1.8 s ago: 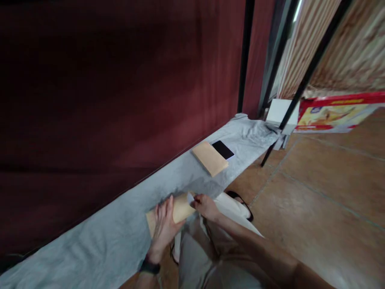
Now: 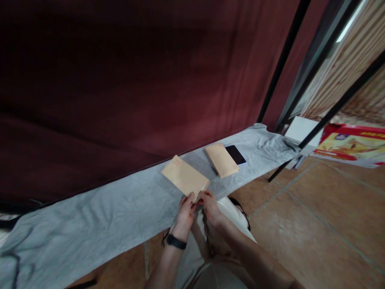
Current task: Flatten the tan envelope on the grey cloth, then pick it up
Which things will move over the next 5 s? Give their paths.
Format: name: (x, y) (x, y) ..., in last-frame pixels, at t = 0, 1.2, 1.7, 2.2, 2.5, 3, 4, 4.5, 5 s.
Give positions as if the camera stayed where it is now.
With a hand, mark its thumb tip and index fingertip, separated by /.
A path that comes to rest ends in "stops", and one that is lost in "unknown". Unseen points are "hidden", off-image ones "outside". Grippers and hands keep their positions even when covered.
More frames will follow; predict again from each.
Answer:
left hand: (195, 193)/(193, 194) (186, 179)/(185, 170) (187, 170)/(189, 163) (192, 179)/(193, 171) (195, 187)/(197, 178) (190, 178)/(190, 169) (187, 198)/(191, 192) (186, 199)/(190, 194) (186, 209)/(189, 200)
right hand: (199, 194)/(198, 194) (199, 197)/(191, 191) (199, 197)/(191, 190) (200, 197)/(192, 191) (200, 197)/(192, 192) (200, 197)/(194, 192) (199, 192)/(196, 192) (192, 208)/(187, 198) (201, 201)/(195, 193)

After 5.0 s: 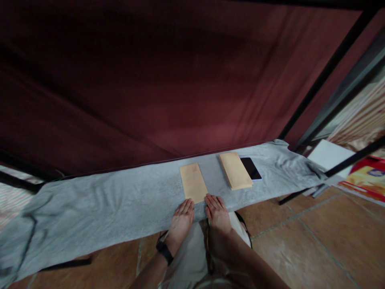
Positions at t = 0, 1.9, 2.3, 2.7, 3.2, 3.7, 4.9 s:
left hand: (191, 213)/(195, 204) (193, 199)/(190, 201) (189, 204)/(186, 197) (188, 198)/(188, 194) (198, 177)/(198, 169) (203, 187)/(205, 179) (206, 219)/(209, 204)
right hand: (208, 208)/(204, 198) (205, 196)/(205, 197) (200, 208)/(196, 197) (202, 214)/(199, 201) (202, 214)/(197, 204) (203, 213)/(197, 204) (210, 210)/(204, 204)

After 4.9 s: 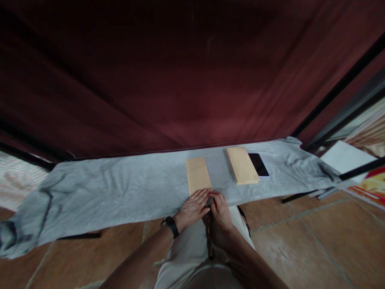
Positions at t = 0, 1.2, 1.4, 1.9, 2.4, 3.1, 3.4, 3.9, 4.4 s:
left hand: (210, 210)/(213, 196) (209, 214)/(212, 198) (209, 215)/(212, 198) (209, 218)/(212, 198) (209, 214)/(210, 200) (195, 215)/(197, 202) (199, 208)/(200, 198) (197, 202)/(201, 200) (197, 202)/(200, 199)
right hand: (213, 202)/(208, 195) (199, 182)/(195, 172) (198, 179)/(196, 170) (188, 175)/(186, 167) (196, 190)/(190, 185) (212, 208)/(209, 194) (212, 203)/(208, 194) (211, 198)/(205, 192) (210, 197)/(206, 193)

